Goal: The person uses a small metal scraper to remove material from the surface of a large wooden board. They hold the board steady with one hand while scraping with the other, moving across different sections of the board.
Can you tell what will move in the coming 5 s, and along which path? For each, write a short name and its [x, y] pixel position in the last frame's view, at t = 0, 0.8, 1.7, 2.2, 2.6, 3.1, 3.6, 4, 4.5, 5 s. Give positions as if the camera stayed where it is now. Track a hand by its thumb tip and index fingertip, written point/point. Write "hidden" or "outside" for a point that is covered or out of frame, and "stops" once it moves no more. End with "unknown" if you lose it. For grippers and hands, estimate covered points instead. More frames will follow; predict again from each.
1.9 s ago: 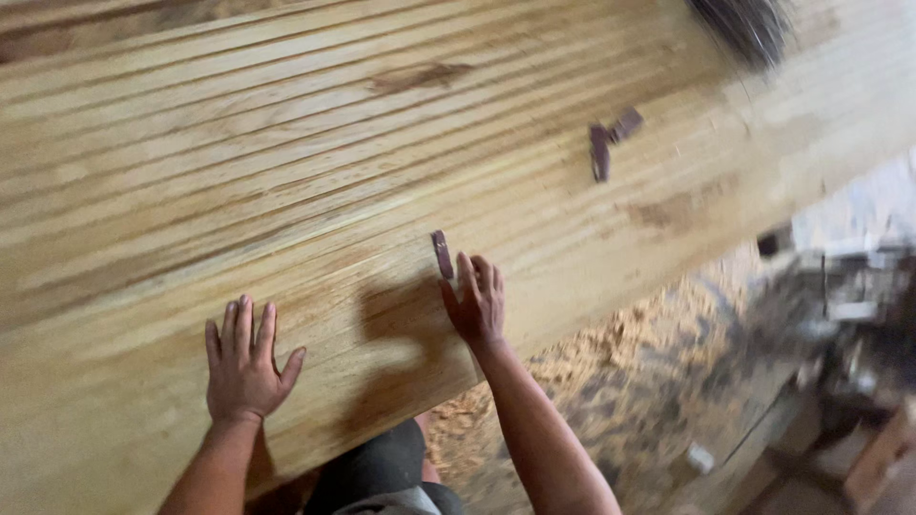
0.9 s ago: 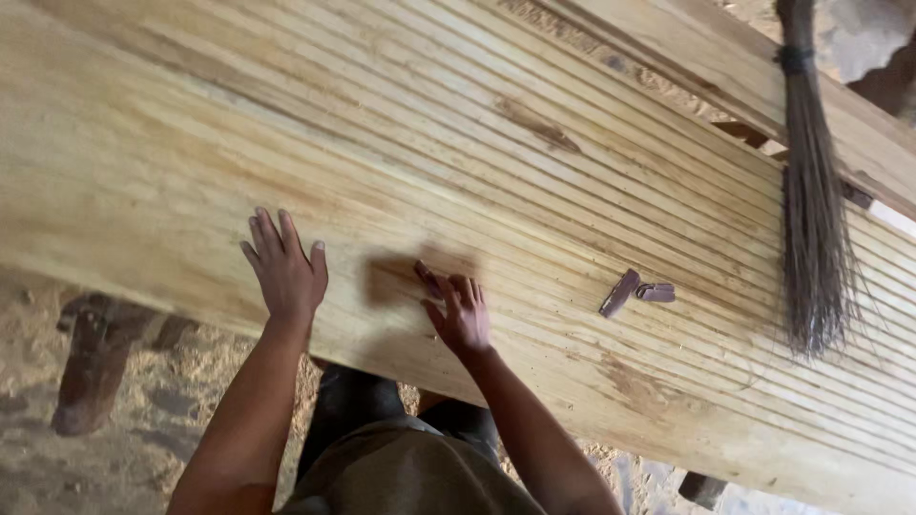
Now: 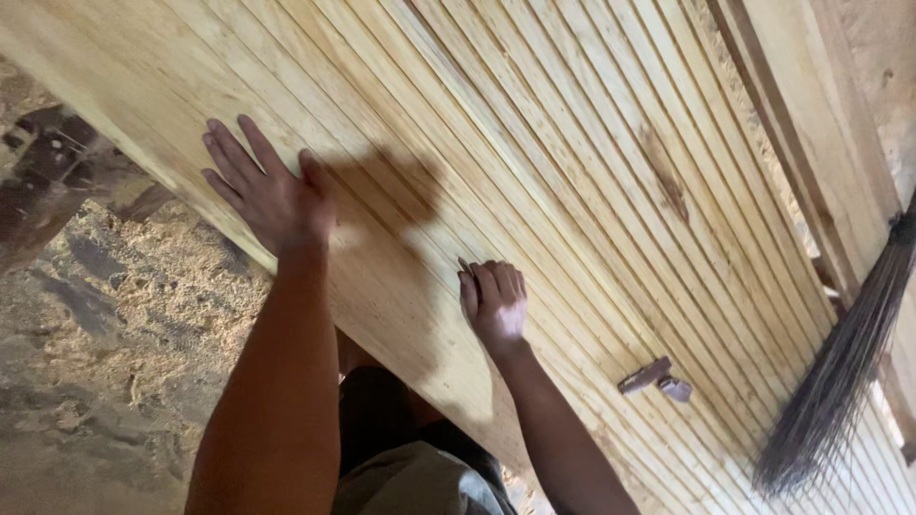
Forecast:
small folded maroon sandpaper strip (scraper): [467, 267] [433, 186] [433, 191] [430, 185] [427, 184] [429, 185] [431, 186] [557, 198] [527, 216] [499, 192]
right hand: [465, 274]/[473, 268] [434, 185]/[435, 189] [436, 187]/[436, 191] [432, 183]/[431, 184] [431, 185]/[429, 186] [430, 183]/[428, 185] [433, 185]/[435, 186] [561, 202]/[561, 201] [530, 220]/[534, 216] [501, 190]/[500, 193]

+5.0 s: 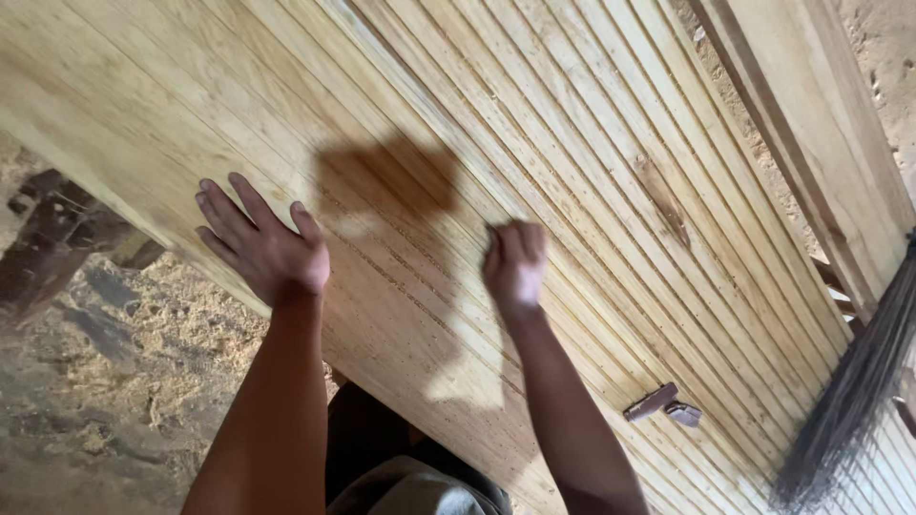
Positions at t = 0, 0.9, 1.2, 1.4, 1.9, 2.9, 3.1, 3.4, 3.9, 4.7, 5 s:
small folded maroon sandpaper strip (scraper): [492, 232] [339, 393] hidden hidden hidden outside outside outside outside outside outside
left hand: [292, 195]/[231, 170] [248, 218]/[175, 190] [307, 349]/[257, 259] outside unknown
right hand: [494, 229]/[494, 233] [332, 366]/[315, 363] [159, 428]/[159, 435] outside outside outside outside unknown

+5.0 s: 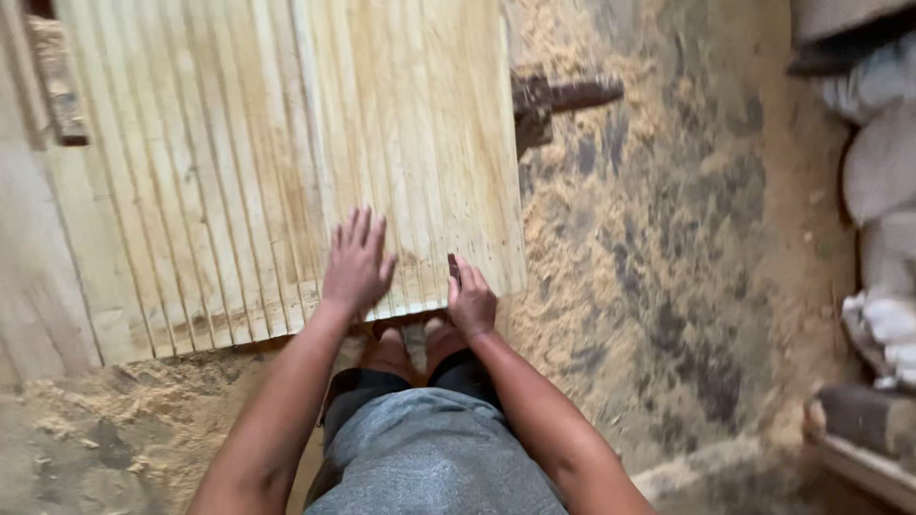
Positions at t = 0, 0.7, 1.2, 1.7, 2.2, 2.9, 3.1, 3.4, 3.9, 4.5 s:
small folded maroon sandpaper strip (scraper): [454, 267] [452, 223] [452, 221] [449, 211] [449, 211] [453, 232] [449, 211] [452, 219] [452, 230] hidden
left hand: [397, 252]/[380, 213] [424, 217]/[402, 177] stops
right hand: [454, 281]/[460, 259] [455, 230]/[459, 222] [452, 232]/[455, 224] [447, 223]/[449, 222] [449, 222]/[450, 224] [453, 236]/[454, 233] [448, 222]/[449, 219] [454, 220]/[454, 217] [448, 229]/[454, 230] [446, 178]/[447, 182]

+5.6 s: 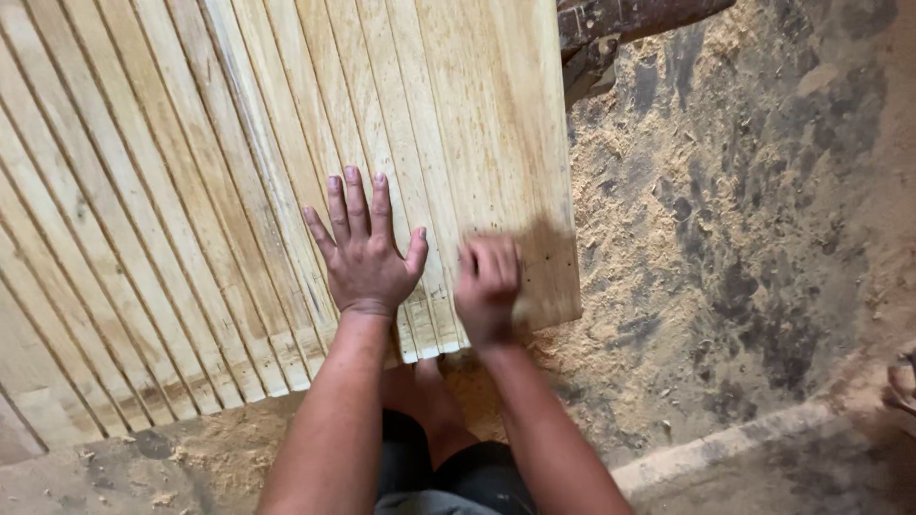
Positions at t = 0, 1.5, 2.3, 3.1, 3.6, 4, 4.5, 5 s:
small folded maroon sandpaper strip (scraper): hidden [476, 288] hidden hidden [479, 290] [473, 275] [466, 254] [475, 267]
right hand: [466, 247]/[469, 252] [476, 279]/[480, 282] [463, 223]/[467, 231] [475, 274]/[479, 275] [474, 280]/[479, 288] [475, 285]/[478, 287] [470, 266]/[475, 274] [471, 276]/[476, 280]

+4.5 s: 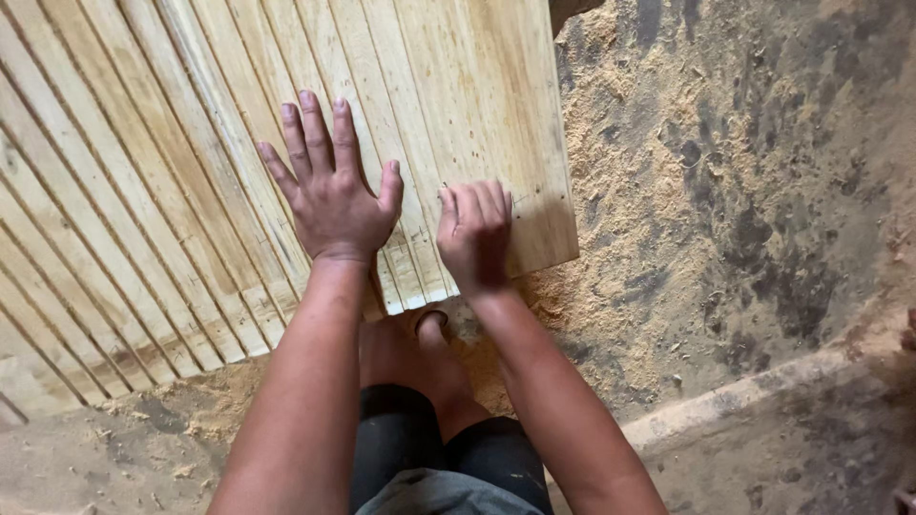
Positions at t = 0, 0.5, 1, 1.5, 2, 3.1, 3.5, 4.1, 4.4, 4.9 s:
small folded maroon sandpaper strip (scraper): [444, 190] [453, 203] [442, 172] [442, 255] hidden hidden [426, 219] [409, 163] stops
left hand: [392, 165]/[337, 103] [391, 162]/[336, 98] [389, 166]/[336, 104] [378, 158]/[334, 97] [378, 157]/[334, 96] [379, 159]/[339, 100] [378, 158]/[337, 97] [373, 152]/[332, 92] [372, 150]/[328, 92] [427, 163]/[404, 178]
right hand: [449, 203]/[454, 211] [449, 213]/[455, 216] [444, 185]/[451, 194] [440, 257]/[444, 259] [433, 235]/[436, 235] [423, 210]/[426, 214] [424, 214]/[427, 218] [458, 77]/[457, 106] outside outside

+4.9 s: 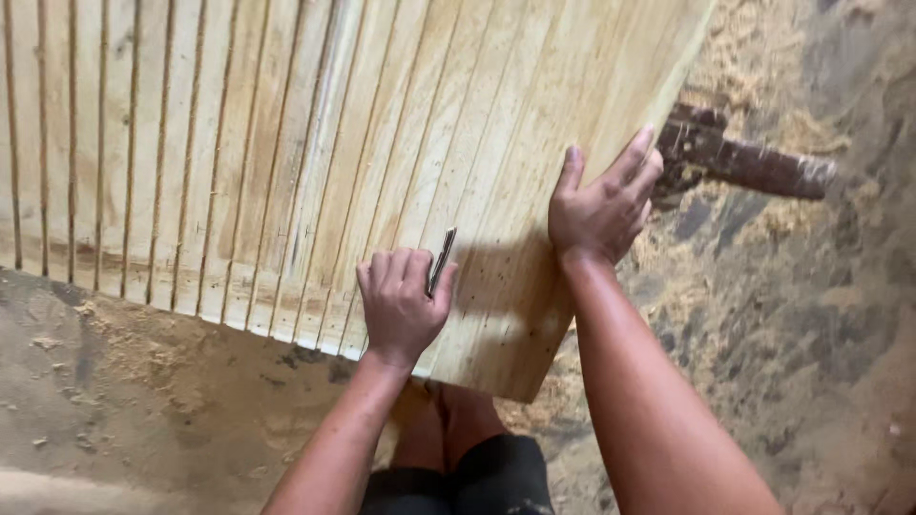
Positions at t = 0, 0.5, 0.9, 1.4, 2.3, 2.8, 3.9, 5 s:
small folded maroon sandpaper strip (scraper): [442, 260] [429, 314] hidden hidden hidden hidden hidden hidden
left hand: [457, 265]/[431, 263] [435, 307]/[424, 318] [443, 285]/[441, 294] [453, 262]/[455, 262] [478, 189]/[478, 191] [478, 170]/[478, 179] outside/[535, 3] [456, 229]/[457, 232]

